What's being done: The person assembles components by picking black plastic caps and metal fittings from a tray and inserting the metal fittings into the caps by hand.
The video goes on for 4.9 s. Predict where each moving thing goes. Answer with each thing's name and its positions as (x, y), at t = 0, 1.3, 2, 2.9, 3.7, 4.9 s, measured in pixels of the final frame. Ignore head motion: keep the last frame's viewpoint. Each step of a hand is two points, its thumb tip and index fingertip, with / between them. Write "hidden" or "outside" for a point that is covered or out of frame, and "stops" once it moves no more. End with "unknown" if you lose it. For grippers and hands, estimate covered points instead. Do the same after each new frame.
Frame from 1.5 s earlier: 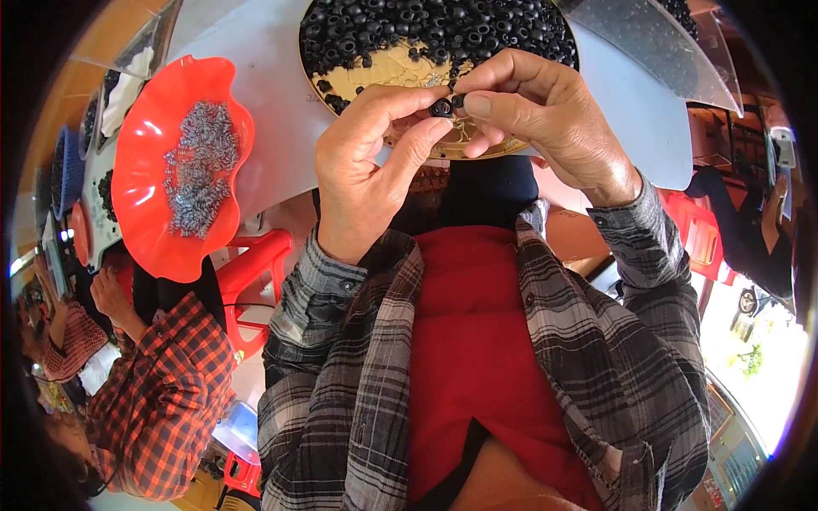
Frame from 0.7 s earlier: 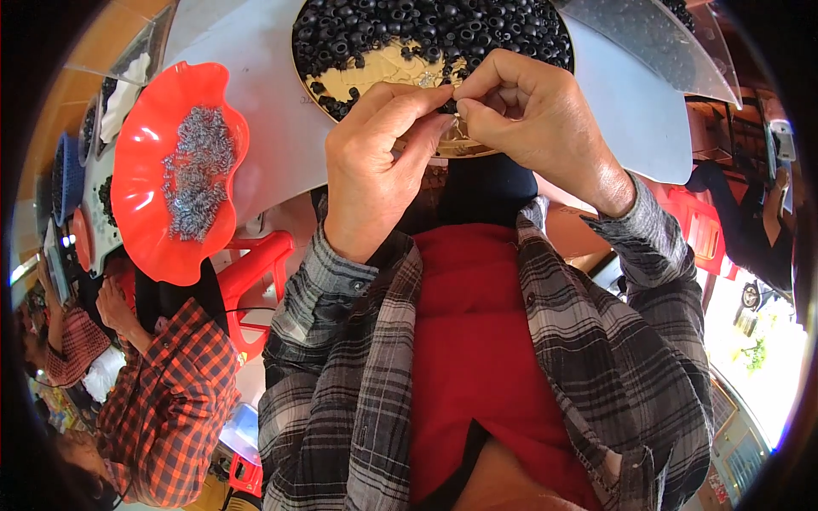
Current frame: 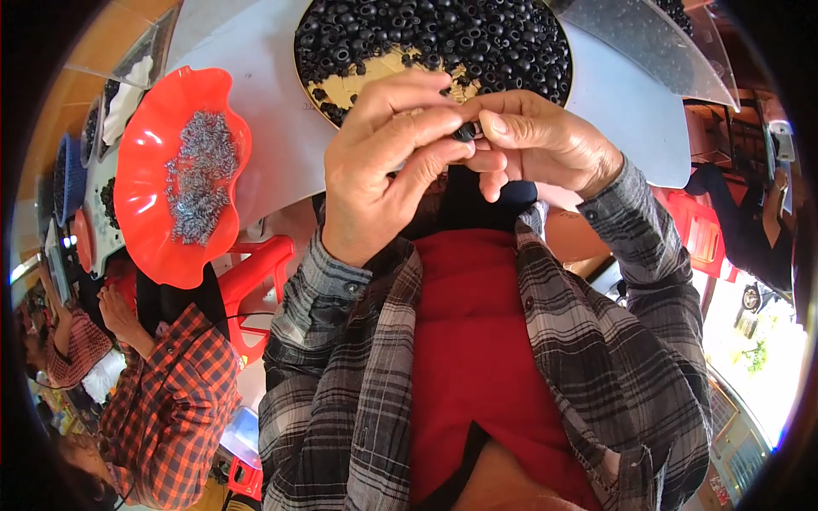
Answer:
black plastic cap: hidden hidden (482, 92) (455, 122) hidden (375, 146)
left hand: (456, 136)/(459, 109) (366, 150)/(373, 113) (424, 149)/(432, 118) (449, 136)/(440, 108) (442, 140)/(445, 110) (374, 159)/(370, 130)
right hand: (484, 114)/(467, 150) (520, 94)/(515, 83) (495, 97)/(490, 84) (481, 124)/(458, 103) (448, 122)/(430, 109) (443, 80)/(448, 73)

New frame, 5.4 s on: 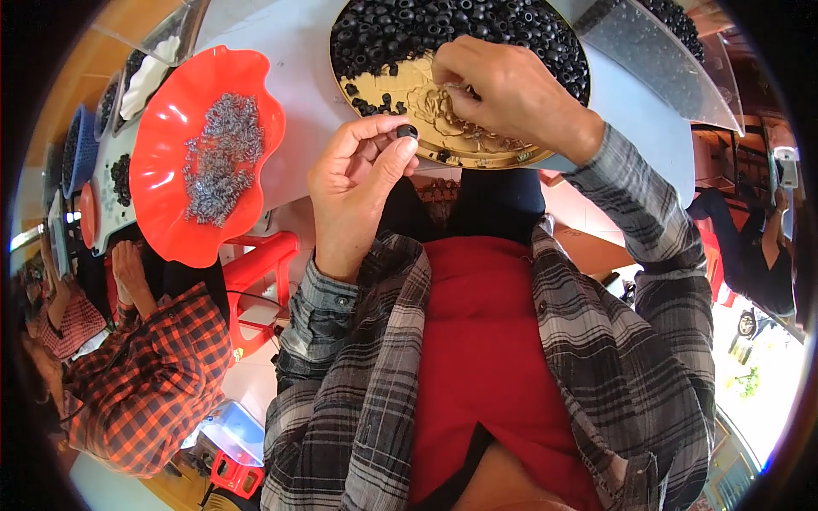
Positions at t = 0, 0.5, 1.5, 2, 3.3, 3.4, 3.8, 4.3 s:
black plastic cap: (406, 133) (439, 122) (432, 148) (429, 163) (437, 120) (436, 120) (436, 113) (446, 113)
left hand: (408, 146)/(404, 120) (438, 132)/(436, 113) (418, 157)/(428, 132) (419, 170)/(427, 147) (434, 130)/(437, 98) (432, 130)/(436, 97) (433, 123)/(437, 99) (443, 119)/(444, 99)
right hand: (461, 85)/(457, 77) (458, 125)/(449, 112) (454, 181)/(430, 135) (458, 76)/(471, 65) (477, 86)/(456, 67) (475, 88)/(455, 76) (485, 79)/(465, 63) (483, 90)/(468, 77)

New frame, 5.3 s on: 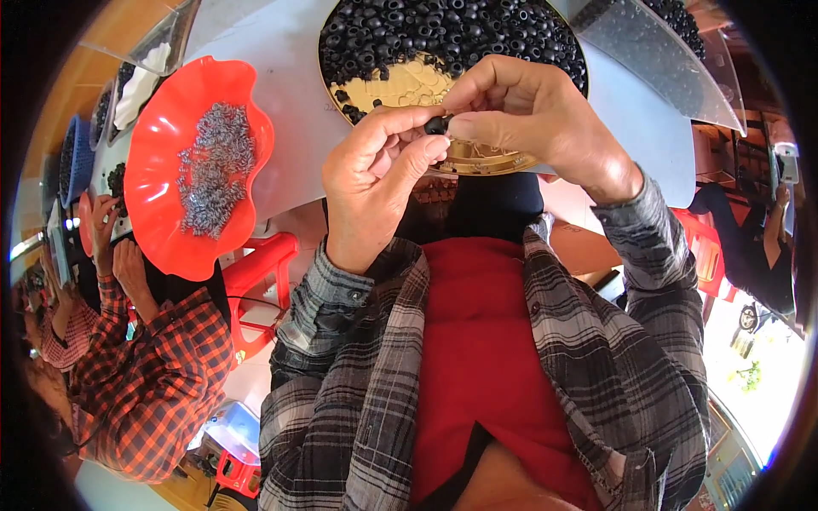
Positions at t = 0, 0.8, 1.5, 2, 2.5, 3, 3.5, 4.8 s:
black plastic cap: (436, 125) (480, 114) hidden hidden hidden hidden hidden hidden
black plastic cap: hidden hidden hidden hidden hidden (440, 84) (419, 120) (390, 162)
left hand: (437, 142)/(435, 114) (457, 142)/(460, 81) (379, 153)/(381, 121) (381, 165)/(386, 134) (387, 166)/(391, 137) (407, 138)/(409, 106) (420, 130)/(420, 102) (385, 176)/(387, 140)
right hand: (462, 127)/(453, 112) (501, 124)/(483, 105) (554, 81)/(546, 65) (499, 88)/(492, 73) (459, 71)/(458, 59) (458, 96)/(459, 71) (478, 114)/(467, 89) (472, 164)/(471, 157)

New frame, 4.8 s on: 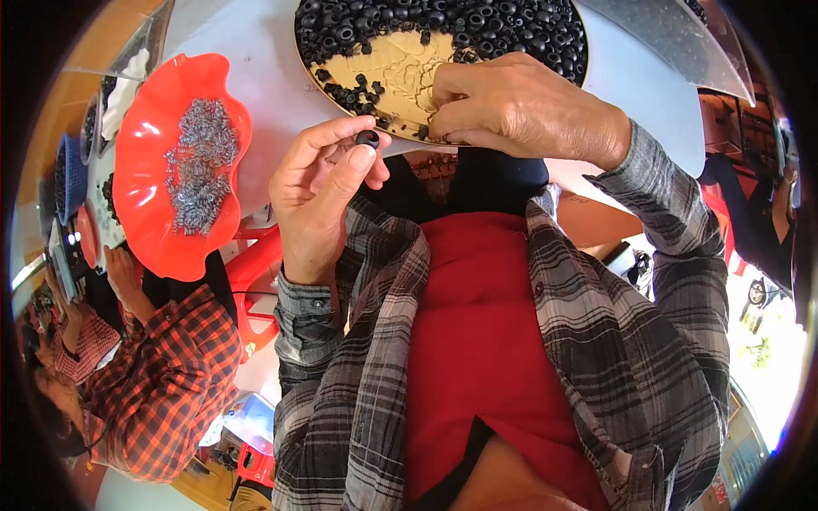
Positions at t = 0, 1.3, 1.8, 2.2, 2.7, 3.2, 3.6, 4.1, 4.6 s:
black plastic cap: (367, 139) (444, 153) (378, 161) (380, 150) (385, 151) (396, 116) (399, 111) (416, 112) (416, 102)
small black plastic insert: hidden hidden hidden hidden hidden (408, 64) (423, 68) (424, 62) (443, 63)
left hand: (362, 154)/(363, 116) (440, 167)/(443, 137) (376, 177)/(373, 145) (375, 165)/(373, 134) (380, 167)/(379, 135) (399, 133)/(391, 94) (398, 128)/(390, 89) (419, 130)/(409, 89) (416, 117)/(412, 84)
right hand: (458, 135)/(457, 127) (462, 163)/(470, 141) (482, 33)/(480, 18) (465, 70)/(464, 60) (374, 75)/(368, 66) (420, 57)/(402, 54) (443, 60)/(415, 55) (445, 62)/(424, 56) (458, 64)/(440, 57)

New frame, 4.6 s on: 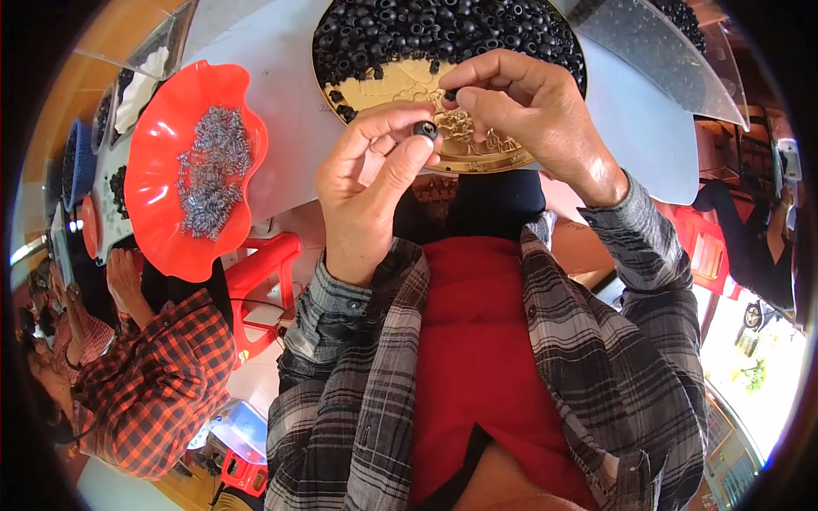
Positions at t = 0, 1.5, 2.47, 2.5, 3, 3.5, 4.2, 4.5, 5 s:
black plastic cap: (424, 130) (452, 127) (468, 144) (466, 144) hidden hidden hidden hidden hidden
black plastic cap: hidden hidden hidden hidden hidden hidden (498, 109) (468, 119) (444, 119)
left hand: (423, 145)/(422, 113) (452, 139)/(446, 115) (460, 150)/(475, 121) (460, 148)/(475, 120) (389, 145)/(388, 93) (369, 143)/(373, 106) (421, 137)/(432, 112) (465, 135)/(466, 104) (449, 138)/(441, 98)
right hand: (465, 96)/(449, 88) (478, 123)/(461, 109) (490, 134)/(446, 141) (486, 135)/(444, 140) outside (523, 101)/(518, 94) (508, 121)/(490, 84) (487, 133)/(459, 85) (477, 118)/(460, 106)

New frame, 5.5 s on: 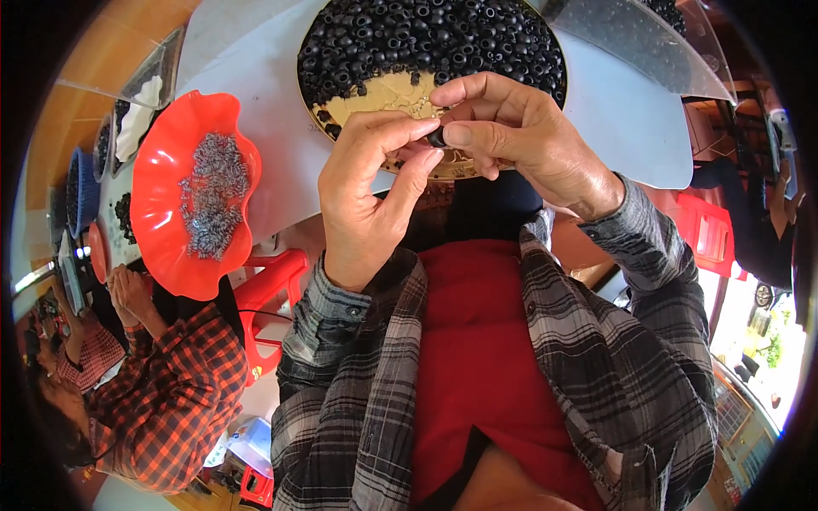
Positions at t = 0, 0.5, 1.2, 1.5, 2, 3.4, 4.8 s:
black plastic cap: (437, 137) (402, 109) (374, 180) (387, 193) (425, 159) (373, 182) (436, 139)
left hand: (433, 150)/(429, 122) (401, 126)/(390, 96) (368, 190)/(365, 159) (384, 204)/(379, 175) (423, 175)/(416, 147) (360, 192)/(366, 165) (428, 153)/(423, 125)
right hand: (453, 126)/(436, 106) (413, 93)/(405, 106) (484, 139)/(480, 130) (468, 145)/(469, 135) (448, 163)/(439, 149) (397, 124)/(389, 106) (471, 132)/(458, 114)

